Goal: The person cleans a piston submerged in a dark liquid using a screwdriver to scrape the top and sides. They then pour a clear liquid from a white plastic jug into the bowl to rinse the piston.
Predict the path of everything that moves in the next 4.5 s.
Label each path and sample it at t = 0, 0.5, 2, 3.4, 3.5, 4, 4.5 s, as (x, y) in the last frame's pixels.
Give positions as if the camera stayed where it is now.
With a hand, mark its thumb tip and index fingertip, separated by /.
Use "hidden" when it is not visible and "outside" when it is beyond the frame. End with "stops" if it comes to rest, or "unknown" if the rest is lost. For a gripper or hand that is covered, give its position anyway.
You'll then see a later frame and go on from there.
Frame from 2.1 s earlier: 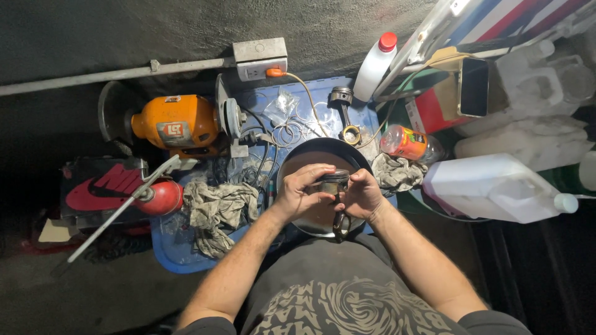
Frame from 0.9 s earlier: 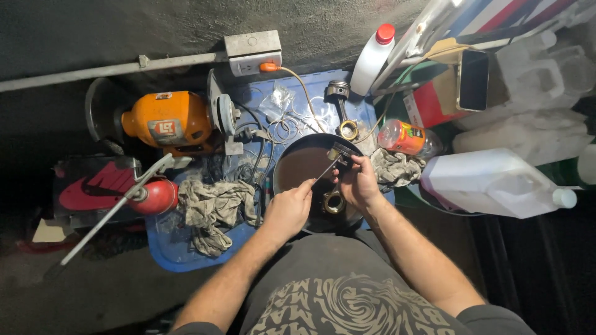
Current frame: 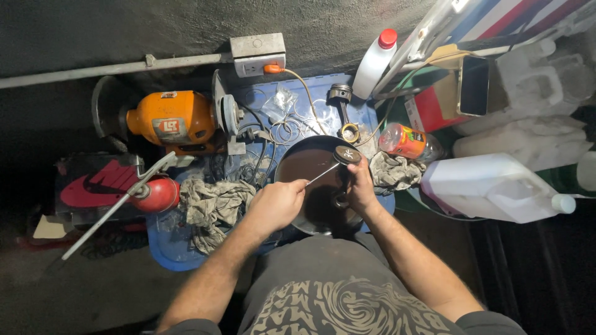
left hand: (301, 190)/(308, 185) (302, 188)/(308, 183) (311, 191)/(314, 188) (304, 203)/(314, 179) (303, 205)/(315, 184) stops
right hand: (346, 168)/(347, 154) (348, 166)/(343, 166) (361, 169)/(354, 173) (341, 158)/(345, 151) (342, 158)/(346, 151) (340, 157)/(343, 150) (341, 163)/(347, 151)

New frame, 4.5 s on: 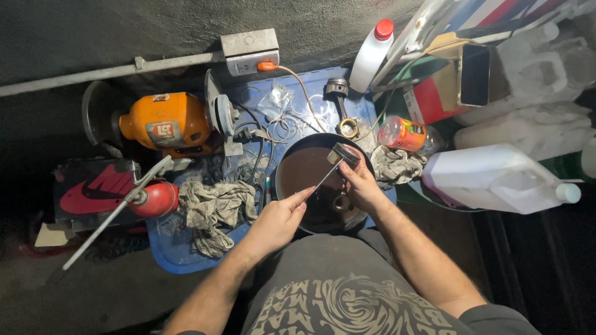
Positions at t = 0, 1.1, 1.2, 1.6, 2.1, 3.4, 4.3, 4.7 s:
piston with connecting rod: (344, 168) (350, 165) (350, 166) (350, 164) (351, 163) (349, 164) (340, 187) (340, 184)
orange-handled screwdriver: (316, 188) (321, 187) (321, 188) (323, 186) (324, 185) (321, 196) (332, 168) (323, 165)
left hand: (300, 207)/(312, 187) (305, 210)/(317, 190) (307, 210)/(319, 189) (309, 208)/(322, 184) (310, 208)/(324, 184) (314, 199)/(321, 200) (334, 173)/(334, 173) (328, 185)/(326, 172)
right hand: (342, 161)/(347, 148) (345, 169)/(353, 152) (349, 166)/(356, 152) (350, 165)/(351, 155) (350, 164)/(349, 157) (348, 168)/(346, 157) (323, 195)/(332, 172) (330, 188)/(335, 164)

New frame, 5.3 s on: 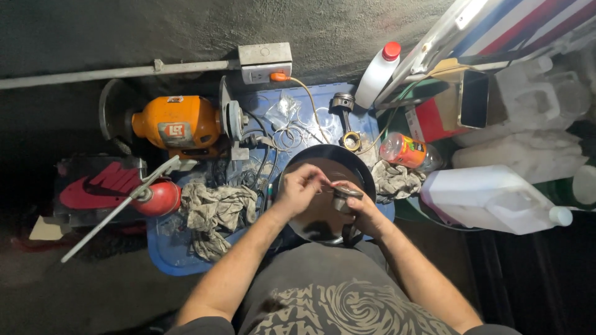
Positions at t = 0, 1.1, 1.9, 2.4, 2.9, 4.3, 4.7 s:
piston with connecting rod: (346, 205) (337, 213) (351, 188) (350, 193) (340, 194) (329, 192) (334, 187)
orange-handled screwdriver: (305, 181) (310, 166) (307, 190) (321, 185) (319, 172) (309, 169) (308, 181)
thin metal piston ring: (343, 189) (326, 183) hidden hidden hidden hidden hidden
left hand: (323, 176)/(324, 178) (321, 174)/(320, 175) (305, 196)/(308, 199) (323, 196)/(320, 194) (335, 193)/(324, 184) (319, 195)/(312, 177) (300, 189)/(305, 191)
right hand: (347, 200)/(333, 183) (326, 230)/(341, 187) (341, 182)/(350, 167) (345, 186)/(348, 169) (335, 208)/(342, 175) (327, 204)/(332, 177) (328, 198)/(335, 169)

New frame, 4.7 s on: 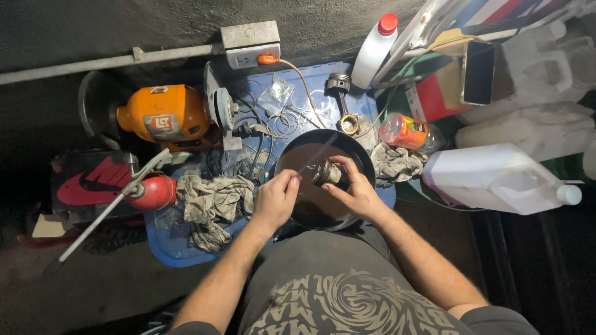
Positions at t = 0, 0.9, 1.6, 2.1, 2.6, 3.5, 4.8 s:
piston with connecting rod: (331, 175) (336, 177) (340, 181) (338, 179) (346, 182) (349, 180) (319, 182)
orange-handled screwdriver: (303, 169) (284, 188) (288, 187) (307, 187) (305, 161) (251, 134) (255, 163)
thin metal piston ring: hidden (326, 172) (323, 173) (324, 175) (314, 179) hidden hidden
left hand: (295, 179)/(300, 180) (280, 193)/(271, 198) (284, 190)/(278, 196) (304, 189)/(309, 197) (305, 165)/(307, 179) (252, 133)/(252, 138) (314, 177)/(308, 162)
right hand: (324, 187)/(331, 156) (326, 190)/(331, 161) (335, 195)/(333, 165) (327, 195)/(330, 164) (333, 198)/(340, 165) (361, 180)/(350, 156) (322, 196)/(324, 169)

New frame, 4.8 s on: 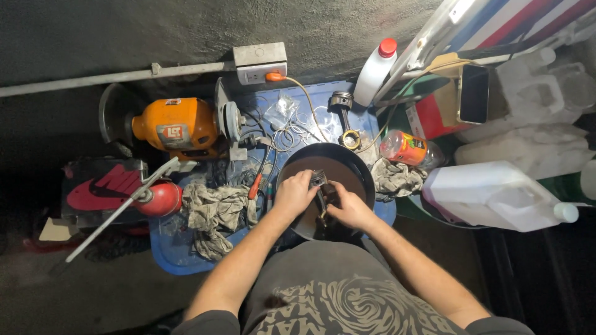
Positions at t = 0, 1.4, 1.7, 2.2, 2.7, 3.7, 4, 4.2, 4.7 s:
piston with connecting rod: (321, 194) (336, 189) (332, 187) (336, 192) (334, 190) (331, 193) (330, 194) (331, 188) (328, 178)
left hand: (317, 189)/(311, 174) (327, 202)/(325, 182) (322, 202)/(323, 181) (314, 203)/(317, 183) (311, 203)/(314, 180) (319, 202)/(310, 178) (319, 194)/(306, 188) (318, 189)/(314, 167) (315, 192)/(309, 162)
right hand: (325, 208)/(327, 182) (331, 202)/(349, 181) (332, 184)/(346, 174) (346, 184)/(348, 184) (351, 192)/(354, 185) (349, 216)/(350, 190) (343, 209)/(349, 194) (351, 194)/(348, 182) (344, 195)/(340, 177)

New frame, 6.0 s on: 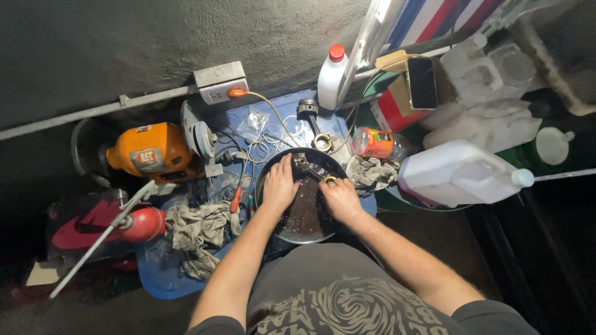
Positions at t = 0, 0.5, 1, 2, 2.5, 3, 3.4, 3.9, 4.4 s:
piston with connecting rod: (313, 170) (305, 210) (304, 185) (303, 181) (305, 175) stops
left hand: (299, 185)/(289, 154) (296, 221)/(285, 198) (288, 189)/(284, 172) (291, 185)/(282, 167) (290, 192)/(283, 166) (307, 230)/(306, 217) (304, 212)/(300, 200) (330, 217)/(316, 207) (420, 208)/(412, 191)
right hand: (327, 196)/(324, 186) (324, 227)/(317, 199) (326, 201)/(324, 181) (327, 199)/(324, 181) (318, 210)/(319, 189) (315, 224)/(326, 211) (316, 237)/(317, 217) (381, 216)/(376, 196) (474, 166)/(480, 154)

